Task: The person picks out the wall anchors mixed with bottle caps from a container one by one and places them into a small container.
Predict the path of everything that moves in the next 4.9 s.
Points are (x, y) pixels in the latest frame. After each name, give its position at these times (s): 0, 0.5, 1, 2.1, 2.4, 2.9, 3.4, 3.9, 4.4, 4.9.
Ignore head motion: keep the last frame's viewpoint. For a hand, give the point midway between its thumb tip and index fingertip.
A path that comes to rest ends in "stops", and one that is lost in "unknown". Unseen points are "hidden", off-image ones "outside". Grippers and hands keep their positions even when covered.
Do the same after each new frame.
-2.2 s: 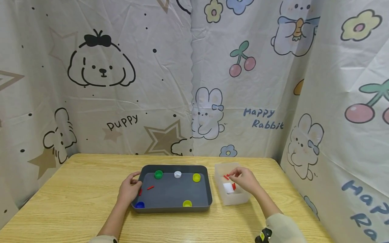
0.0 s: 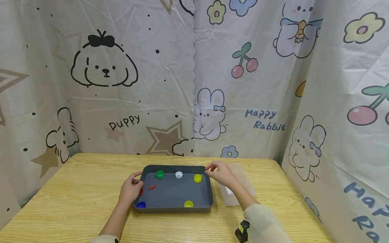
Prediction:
red plastic wall anchor: (152, 188) (152, 188) (152, 188) (152, 188) (152, 188) (153, 187) (153, 186) (151, 186) (154, 187) (159, 184)
right hand: (205, 170) (190, 173) (177, 178) (155, 186) (154, 186) (155, 188) (153, 188) (155, 187) (158, 186) (163, 184)

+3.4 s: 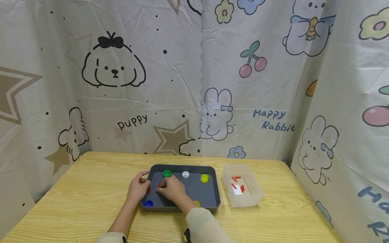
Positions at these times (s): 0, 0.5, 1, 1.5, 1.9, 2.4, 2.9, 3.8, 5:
red plastic wall anchor: (160, 186) (158, 186) (160, 186) (166, 184) (169, 182) (174, 181) (181, 181) (201, 175) (237, 174)
right hand: (160, 187) (162, 186) (165, 186) (170, 184) (173, 182) (178, 180) (185, 180) (204, 175) (239, 174)

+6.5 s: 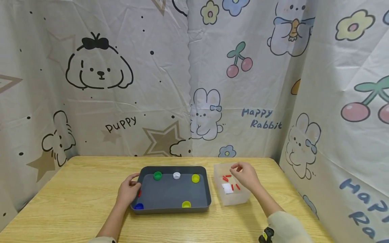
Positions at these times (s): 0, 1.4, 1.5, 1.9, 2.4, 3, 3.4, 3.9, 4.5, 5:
right hand: (230, 168) (189, 171) (185, 172) (174, 177) (160, 185) (149, 192) (144, 193) (144, 192) (142, 192) (141, 192)

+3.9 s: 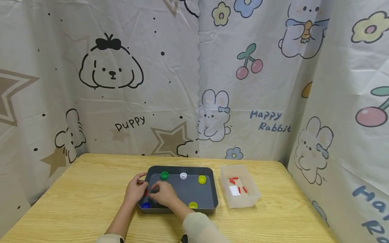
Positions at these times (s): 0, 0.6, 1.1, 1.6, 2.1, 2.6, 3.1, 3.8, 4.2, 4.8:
red plastic wall anchor: (147, 193) (147, 192) (147, 192) (149, 192) (155, 188) (164, 181) (172, 174) (190, 167) (200, 165) (212, 163)
right hand: (151, 191) (149, 191) (148, 191) (150, 192) (155, 188) (165, 181) (172, 174) (190, 167) (199, 165) (211, 163)

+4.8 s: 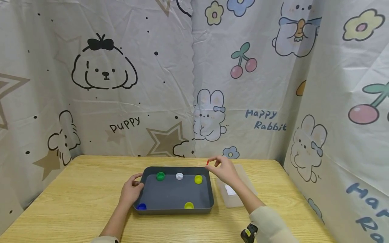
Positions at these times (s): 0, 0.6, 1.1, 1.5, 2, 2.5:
red plastic wall anchor: (207, 163) (219, 163) (228, 165) (235, 167) (236, 171) (235, 180)
right hand: (206, 163) (218, 163) (227, 164) (234, 167) (235, 171) (235, 173)

